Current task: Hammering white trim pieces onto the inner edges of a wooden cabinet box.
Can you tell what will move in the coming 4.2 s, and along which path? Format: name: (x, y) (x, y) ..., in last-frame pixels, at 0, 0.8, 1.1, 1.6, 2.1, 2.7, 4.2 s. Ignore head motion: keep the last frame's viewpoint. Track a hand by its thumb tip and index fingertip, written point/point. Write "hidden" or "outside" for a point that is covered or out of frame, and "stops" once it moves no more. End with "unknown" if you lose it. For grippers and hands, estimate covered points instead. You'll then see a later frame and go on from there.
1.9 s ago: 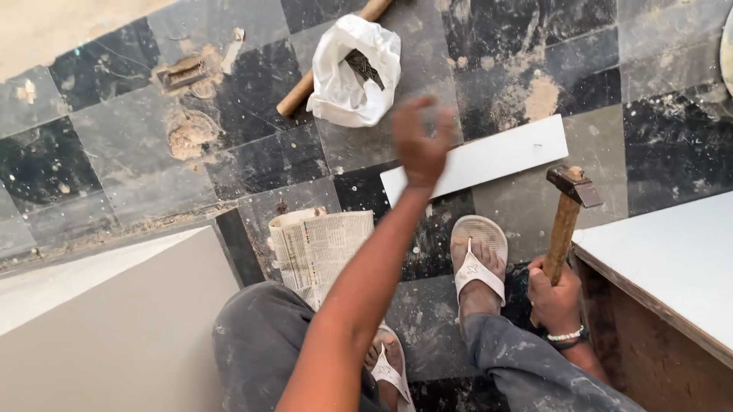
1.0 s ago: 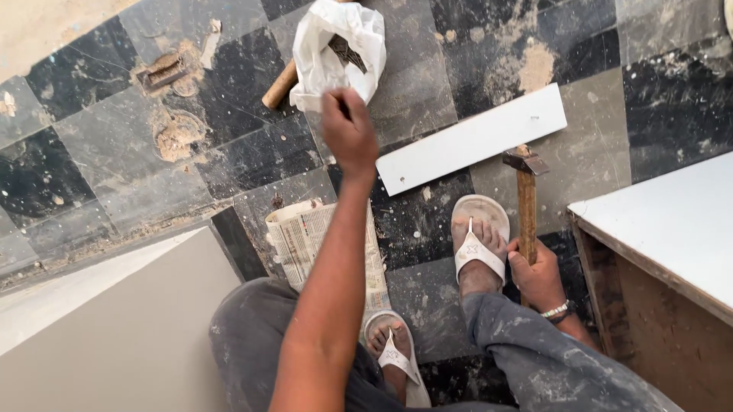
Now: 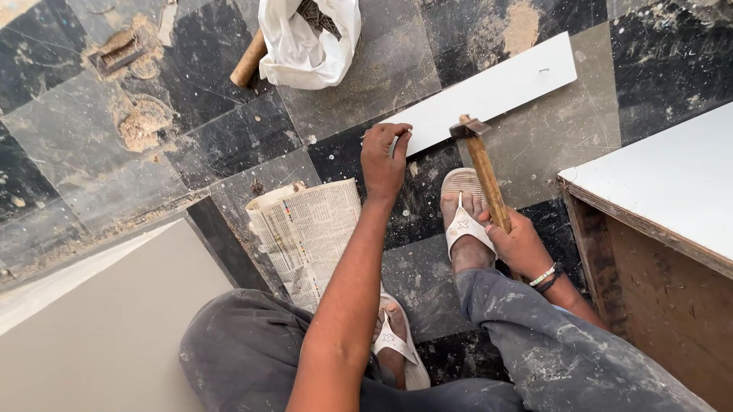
wooden-handled hammer: (487, 177) (450, 175) (460, 183) (458, 173) (482, 192) (514, 200) outside
left hand: (408, 133)/(406, 128) (407, 137)/(404, 131) (408, 138)/(406, 134) (412, 139)/(409, 133) (417, 143)/(414, 137) (427, 163)/(397, 116) unknown
right hand: (489, 228)/(483, 219) (469, 224)/(464, 210) (473, 221)/(469, 211) (479, 215)/(483, 214) (485, 218)/(484, 208) (527, 258)/(524, 252) outside

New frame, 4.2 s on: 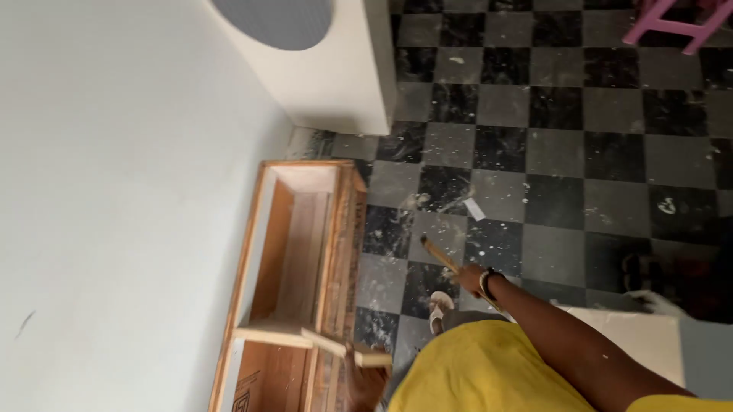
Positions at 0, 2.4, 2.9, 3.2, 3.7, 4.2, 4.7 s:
wooden-handled hammer: (449, 263) hidden outside outside outside (69, 39) hidden
white laminated plywood trim piece: (346, 348) outside outside outside outside (130, 8) (154, 87)
left hand: (351, 364)/(373, 354) outside outside outside outside (129, 8)/(128, 15) (147, 89)/(156, 94)

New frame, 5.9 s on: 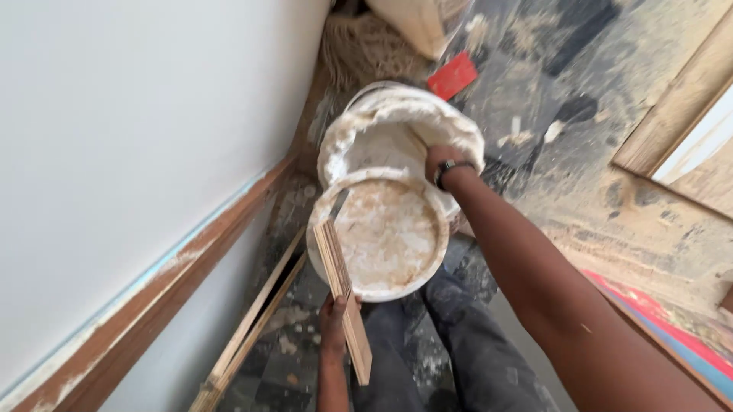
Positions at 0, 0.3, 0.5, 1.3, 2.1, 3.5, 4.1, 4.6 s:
white laminated plywood trim piece: (344, 301) (340, 294) (340, 298) (341, 285) (345, 266) outside outside outside
wooden glue stick: (421, 141) (415, 144) (456, 192) (463, 212) (494, 276) outside outside outside
left hand: (343, 295)/(348, 282) (342, 300)/(348, 288) (339, 296)/(347, 283) (345, 287)/(349, 281) (352, 270)/(342, 251) outside outside outside
right hand: (435, 161)/(434, 158) (443, 180)/(441, 162) (477, 238)/(490, 208) (506, 294)/(507, 270) (515, 306)/(487, 294) outside outside outside

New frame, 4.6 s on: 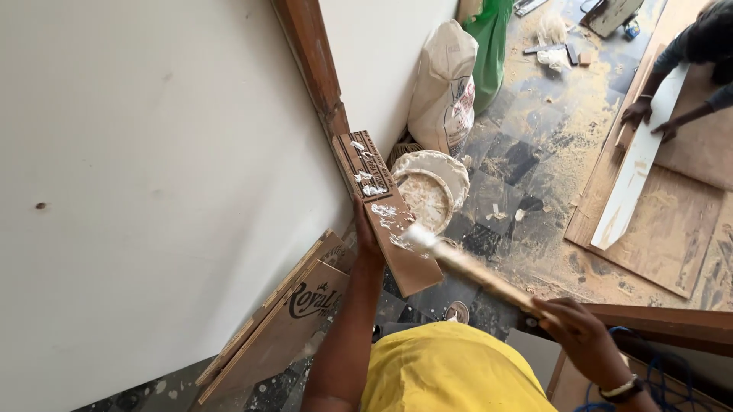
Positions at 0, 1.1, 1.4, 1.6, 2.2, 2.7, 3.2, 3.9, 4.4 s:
white laminated plywood trim piece: (387, 213) (404, 227) (394, 220) (387, 216) (366, 205) (404, 220) (396, 227) (371, 208) (352, 236)
wooden glue stick: (487, 280) (470, 200) (450, 213) (457, 233) (480, 281) (461, 227) (445, 204) (444, 259) (499, 239)
left hand: (353, 199)/(383, 190) (374, 206)/(421, 209) (365, 202)/(409, 201) (355, 198)/(397, 196) (337, 193)/(363, 181) (373, 201)/(412, 204) (368, 204)/(412, 208) (342, 187)/(371, 181) (337, 214)/(353, 217)
right hand: (543, 324)/(535, 298) (518, 248)/(506, 248) (507, 253)/(495, 248) (510, 271)/(498, 264) (538, 323)/(524, 326) (504, 274)/(502, 263) (488, 253)/(485, 251) (485, 301)/(477, 324) (499, 258)/(501, 260)

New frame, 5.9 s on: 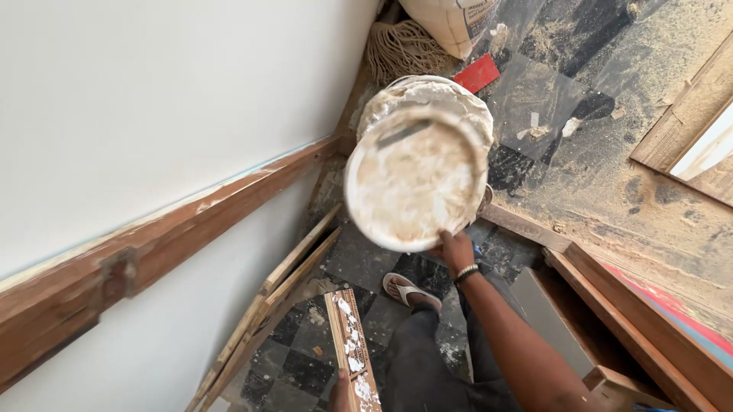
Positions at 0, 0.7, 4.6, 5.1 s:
wooden-handled hammer: hidden hidden (38, 347) outside
white laminated plywood trim piece: (354, 360) (262, 378) outside outside
left hand: (338, 384)/(352, 379) (257, 374)/(265, 378) outside unknown
right hand: (441, 229)/(435, 231) outside/(453, 406) (42, 356)/(50, 361) outside

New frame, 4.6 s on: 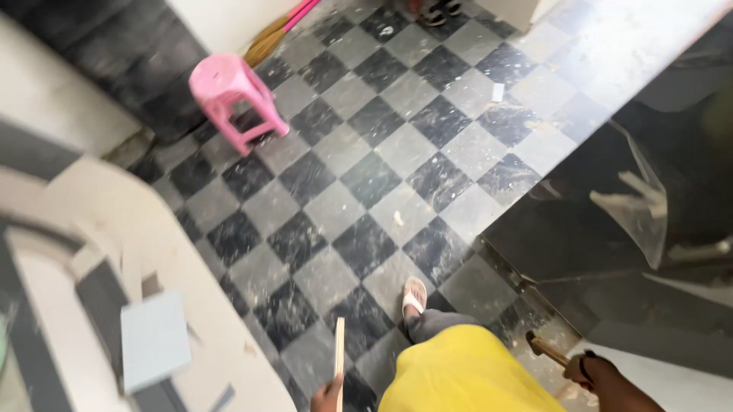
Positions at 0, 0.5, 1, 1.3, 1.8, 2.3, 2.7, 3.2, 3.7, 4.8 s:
wooden-handled hammer: (552, 353) (448, 146) (491, 161) (526, 136) (659, 64) outside outside outside outside outside
white laminated plywood trim piece: (339, 372) (387, 208) (428, 69) outside outside outside outside (722, 128) (714, 132) (691, 146)
small metal nail: hidden hidden hidden hidden hidden hidden outside (688, 105) (683, 108) (662, 123)
right hand: (555, 364)/(572, 374) (454, 168)/(459, 172) (476, 169)/(476, 179) (519, 136)/(517, 147) (645, 60)/(636, 70) (730, 97)/(719, 101) outside outside outside outside

